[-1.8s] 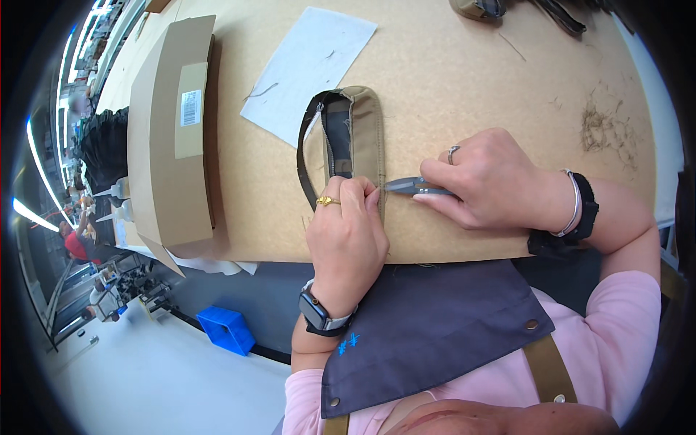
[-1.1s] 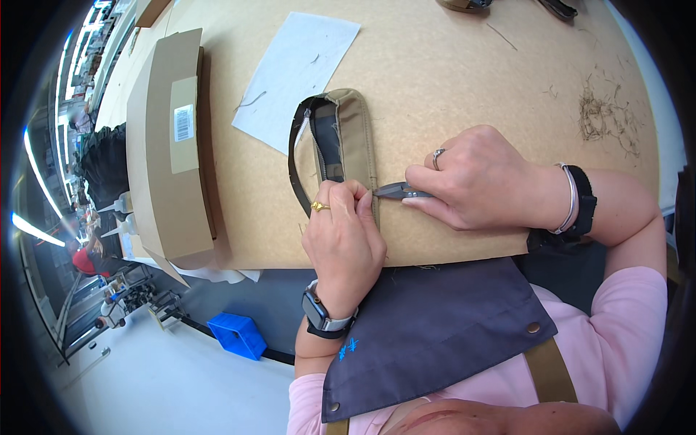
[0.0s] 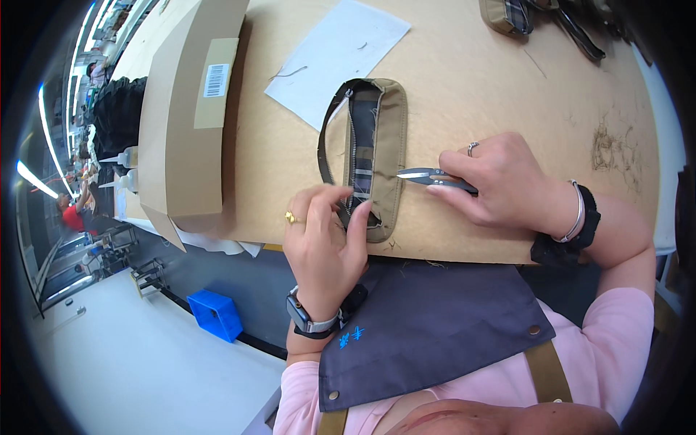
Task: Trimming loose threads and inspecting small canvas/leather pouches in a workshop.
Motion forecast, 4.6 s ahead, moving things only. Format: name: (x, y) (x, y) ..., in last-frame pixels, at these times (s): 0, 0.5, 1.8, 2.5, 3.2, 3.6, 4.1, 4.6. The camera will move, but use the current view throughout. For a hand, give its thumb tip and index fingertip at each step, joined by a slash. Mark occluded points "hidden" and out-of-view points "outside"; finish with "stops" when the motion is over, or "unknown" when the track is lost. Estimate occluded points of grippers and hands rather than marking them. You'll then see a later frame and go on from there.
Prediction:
khaki canvas zipper pouch: (374, 159) (382, 159) (401, 178) (352, 191) (396, 192) (413, 220) stops
metal thread snips: (433, 177) (439, 177) (460, 135) (469, 122) (441, 163) (435, 179) stops
left hand: (366, 207)/(344, 200) (371, 196)/(358, 201) (401, 257)/(394, 227) (319, 229)/(296, 206) (375, 175)/(374, 164) (392, 193)/(394, 189) (384, 192)/(385, 188) (384, 192)/(386, 192)
right hand: (438, 193)/(461, 179) (439, 191)/(464, 180) (444, 151)/(463, 147) (454, 140)/(473, 141) (433, 184)/(454, 167) (434, 199)/(460, 179) (443, 199)/(468, 186) (437, 199)/(464, 186)

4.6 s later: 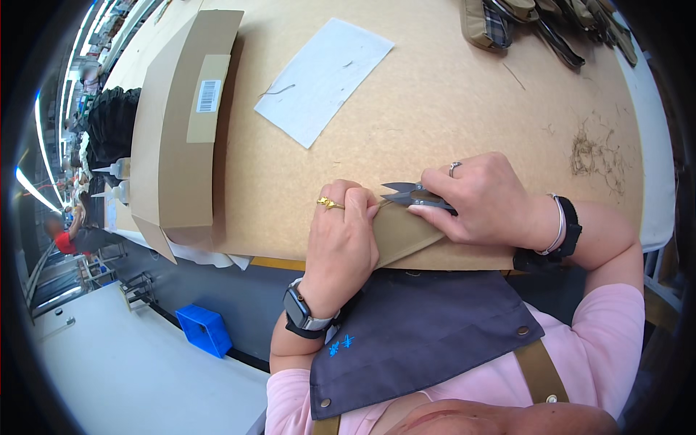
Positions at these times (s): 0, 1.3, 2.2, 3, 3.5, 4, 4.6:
metal thread snips: (418, 196) hidden hidden (408, 213) (407, 213) (401, 217) (402, 215)
left hand: (367, 205)/(369, 206) (365, 206)/(366, 204) (360, 213)/(364, 209) (357, 214)/(355, 208) stops

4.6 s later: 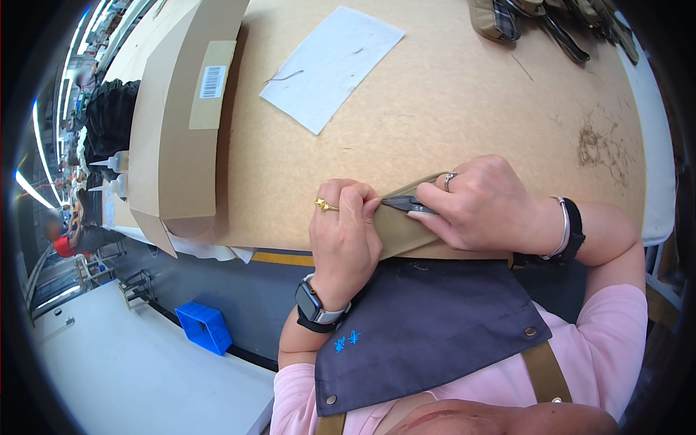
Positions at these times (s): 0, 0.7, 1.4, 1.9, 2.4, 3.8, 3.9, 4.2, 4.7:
metal thread snips: (413, 203) (414, 201) (413, 203) (411, 204) (412, 200) (399, 205) (399, 205) (399, 204) (428, 147)
left hand: (367, 196)/(367, 198) (350, 199)/(348, 185) (362, 200)/(364, 200) (366, 200)/(366, 199) (337, 207)/(335, 197) (356, 202)/(353, 202) (356, 203)/(353, 203) (355, 201)/(352, 203) (271, 227)/(268, 220)
right hand: (421, 218)/(446, 204) (422, 211)/(444, 201) (422, 213)/(444, 202) (421, 213)/(443, 202) (421, 211)/(442, 198) (406, 216)/(428, 200) (406, 217)/(428, 200) (405, 215)/(427, 200) (420, 166)/(442, 155)

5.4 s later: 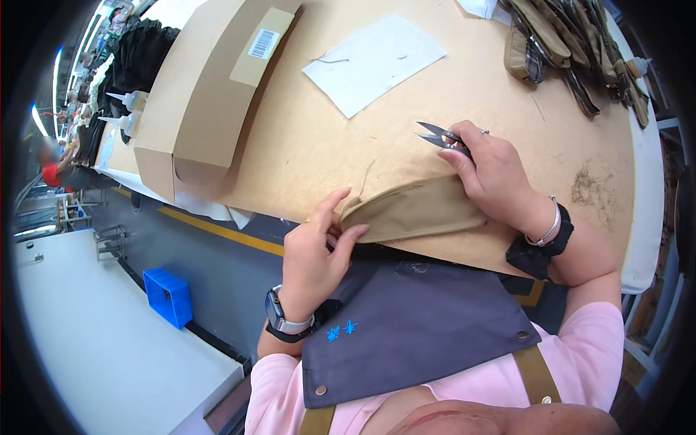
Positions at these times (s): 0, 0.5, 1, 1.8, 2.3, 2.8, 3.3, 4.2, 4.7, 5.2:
khaki canvas zipper pouch: (413, 210) (424, 181) (421, 182) (389, 165) (397, 193) (397, 185) (392, 175) (416, 228) (391, 195) (395, 191)
metal thread snips: (448, 140) (450, 131) (449, 133) (487, 122) (454, 174) (474, 181) (475, 183) (503, 172) (523, 164) (496, 150)
left hand: (359, 229)/(344, 191) (363, 207)/(339, 187) (342, 178)/(331, 189) (357, 207)/(336, 211) (354, 223)/(337, 228) (371, 246)/(367, 190) (278, 190)/(270, 179) (376, 287)/(352, 264) (331, 180)/(319, 191) (333, 185)/(317, 199)
right hand: (441, 152)/(453, 141) (444, 143)/(456, 133) (443, 144)/(454, 133) (466, 123)/(462, 125) (455, 171)/(435, 158) (468, 178)/(464, 171) (468, 180)/(457, 170) (491, 190)/(500, 179) (491, 212)/(495, 183) (464, 175)/(473, 165)

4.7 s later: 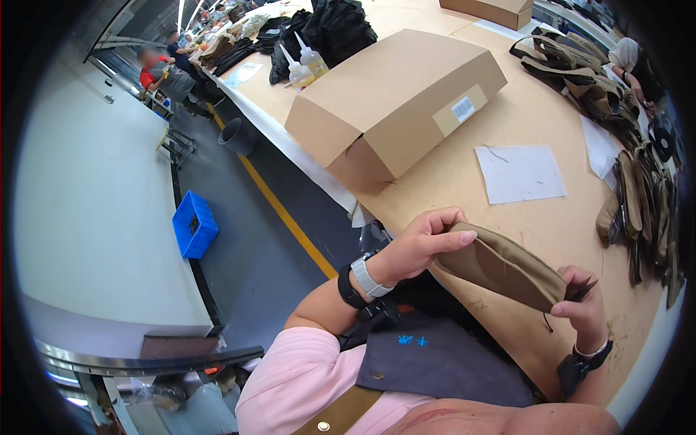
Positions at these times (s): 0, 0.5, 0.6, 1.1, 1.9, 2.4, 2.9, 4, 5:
khaki canvas zipper pouch: (502, 268) (493, 269) (491, 266) (503, 265) (487, 264) (498, 288) (517, 259) (516, 313) (512, 300)
metal thread snips: (580, 289) (566, 275) (559, 275) (554, 265) (533, 304) (554, 322) (573, 315) (585, 291) (580, 275)
left hand: (472, 236)/(456, 238) (455, 241)/(437, 243) (455, 238)/(436, 241) (443, 256)/(440, 242) (440, 234)/(440, 233) (463, 271)/(467, 271) (477, 231)/(496, 221) (535, 292)/(527, 296) (516, 273)/(520, 270)
right hand: (546, 313)/(556, 296) (540, 282)/(546, 278) (536, 279)/(544, 274) (549, 263)/(556, 262) (541, 284)/(549, 282) (546, 293)/(553, 285) (559, 280)/(559, 275) (566, 307)/(571, 286) (550, 284)/(555, 277)

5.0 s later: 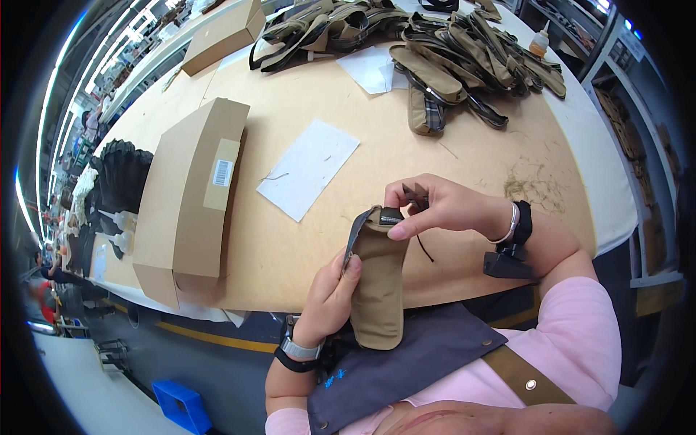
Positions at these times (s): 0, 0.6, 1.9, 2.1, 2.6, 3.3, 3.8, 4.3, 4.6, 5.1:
khaki canvas zipper pouch: (377, 277) (397, 276) (323, 224) (322, 224) (317, 225) (313, 232) (331, 237) (351, 240) (333, 242) (332, 239)
metal thread snips: (416, 198) (409, 217) (404, 230) (401, 231) (406, 200) (409, 188) (402, 185) (388, 207) (400, 184) (388, 209)
left hand: (359, 256)/(371, 242) (380, 260)/(377, 255) (293, 211)/(310, 198) (294, 216)/(307, 201) (288, 238)/(295, 218) (291, 249)/(286, 231) (316, 253)/(319, 236) (334, 260)/(328, 240) (319, 259)/(307, 238) (311, 256)/(294, 239)
right hand: (390, 239)/(395, 223) (387, 215)/(381, 201) (384, 277)/(380, 267) (385, 272)/(380, 258) (381, 240)/(390, 225) (378, 212)/(380, 219) (375, 210)/(383, 206) (374, 220)/(379, 212) (373, 209)/(378, 209) (373, 234)/(375, 228)

